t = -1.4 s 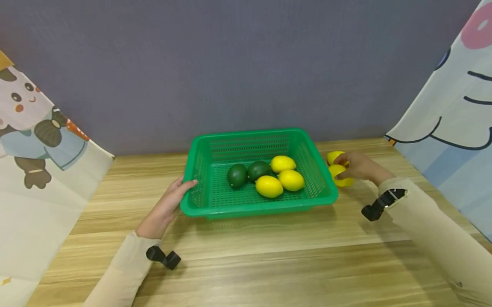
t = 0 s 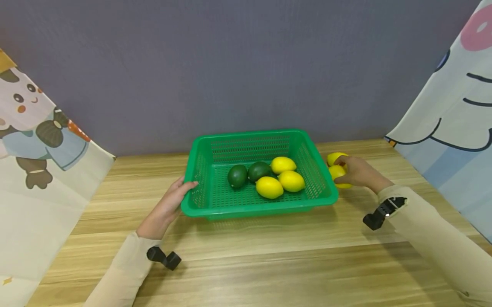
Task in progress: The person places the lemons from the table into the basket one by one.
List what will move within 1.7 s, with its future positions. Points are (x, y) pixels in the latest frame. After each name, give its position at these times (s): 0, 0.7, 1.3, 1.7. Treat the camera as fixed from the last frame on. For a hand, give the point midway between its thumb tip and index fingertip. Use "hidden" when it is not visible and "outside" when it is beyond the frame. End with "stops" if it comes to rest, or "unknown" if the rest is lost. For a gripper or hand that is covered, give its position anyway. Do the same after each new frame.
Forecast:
yellow lemon: (340, 176) (341, 159) (336, 143) (320, 137)
right hand: (339, 174) (343, 154) (335, 138) (320, 131)

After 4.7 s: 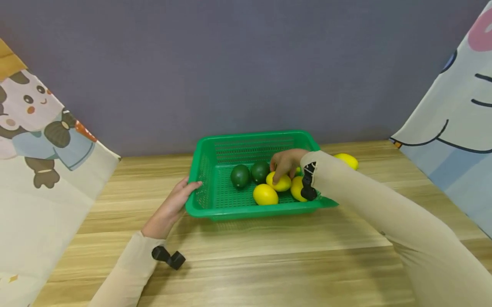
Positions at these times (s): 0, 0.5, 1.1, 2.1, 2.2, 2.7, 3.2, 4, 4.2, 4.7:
right hand: (274, 179) (275, 181) (279, 170) (313, 143) (318, 142) (336, 139) (350, 145) (346, 160) stops

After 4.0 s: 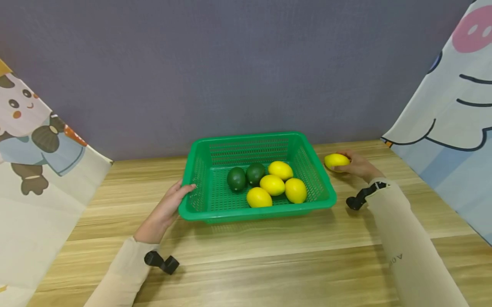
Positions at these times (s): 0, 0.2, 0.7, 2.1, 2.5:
yellow lemon: (337, 162) (337, 162) (339, 163) (330, 143) (319, 134)
right hand: (339, 160) (338, 160) (341, 160) (332, 142) (321, 133)

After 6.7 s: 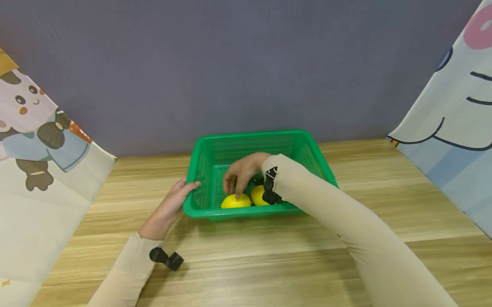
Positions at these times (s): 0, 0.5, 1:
right hand: (232, 197) (229, 183) (258, 162)

